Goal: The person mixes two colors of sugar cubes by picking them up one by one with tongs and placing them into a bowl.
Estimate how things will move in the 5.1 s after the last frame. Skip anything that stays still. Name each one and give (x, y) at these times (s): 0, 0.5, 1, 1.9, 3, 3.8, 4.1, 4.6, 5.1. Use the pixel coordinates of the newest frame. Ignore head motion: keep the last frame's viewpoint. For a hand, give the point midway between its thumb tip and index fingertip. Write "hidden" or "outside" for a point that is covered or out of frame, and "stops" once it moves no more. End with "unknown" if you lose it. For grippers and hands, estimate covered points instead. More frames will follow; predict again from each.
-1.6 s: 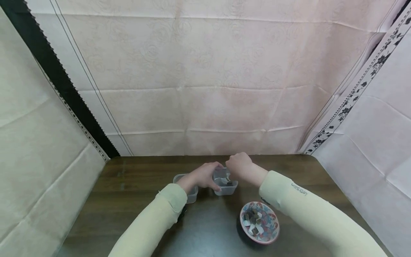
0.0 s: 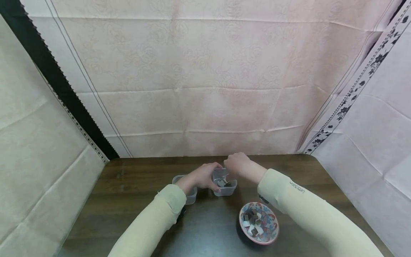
small white tongs: (225, 179) (227, 177) (233, 176) (265, 205) (241, 179) (228, 179) (227, 180) (226, 181) (230, 177)
right hand: (229, 175) (230, 176) (241, 179) (277, 210) (250, 181) (231, 175) (230, 176) (231, 177) (235, 176)

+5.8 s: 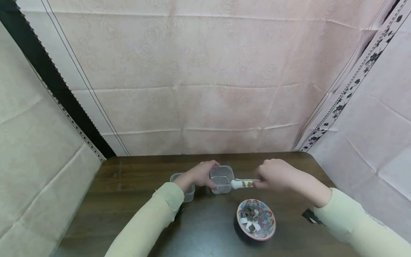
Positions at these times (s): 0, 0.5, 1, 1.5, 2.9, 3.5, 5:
small white tongs: (245, 183) (260, 206) (258, 198) (239, 169) (224, 178) (223, 179) (246, 182)
right hand: (256, 185) (274, 209) (269, 202) (250, 172) (231, 177) (230, 176) (258, 181)

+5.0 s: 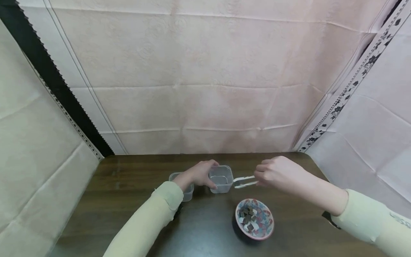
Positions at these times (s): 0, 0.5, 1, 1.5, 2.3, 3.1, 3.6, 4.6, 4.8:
small white tongs: (245, 181) (258, 207) (255, 198) (234, 171) (223, 177) (222, 178) (233, 173) (260, 200) (262, 205)
brown sugar cube: hidden hidden hidden hidden hidden (215, 183) (223, 176) (248, 204) (251, 212)
right hand: (257, 181) (269, 207) (265, 198) (244, 169) (233, 175) (232, 175) (244, 171) (272, 199) (274, 204)

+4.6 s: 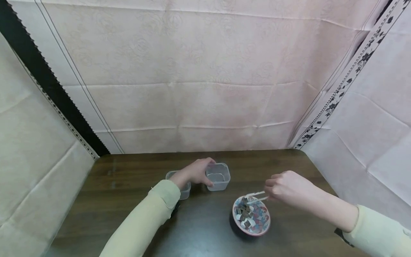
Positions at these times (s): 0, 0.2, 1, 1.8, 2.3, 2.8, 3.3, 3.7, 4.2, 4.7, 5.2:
small white tongs: (256, 197) (258, 202) (247, 178) (227, 169) (224, 173) (224, 175) (226, 171) (233, 169) (251, 183) (262, 205) (266, 210)
right hand: (268, 196) (270, 200) (258, 179) (232, 168) (226, 170) (226, 172) (231, 170) (242, 171) (261, 185) (275, 207) (276, 213)

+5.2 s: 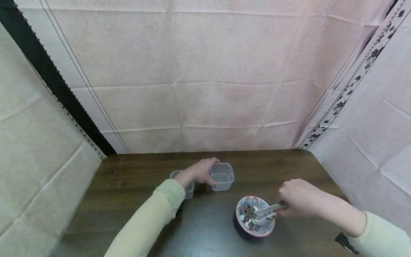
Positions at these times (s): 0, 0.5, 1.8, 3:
small white tongs: (270, 211) (263, 185) (266, 183) (265, 187)
left hand: (218, 174) (217, 171) (159, 176) (141, 207)
right hand: (280, 214) (272, 191) (273, 192) (269, 199)

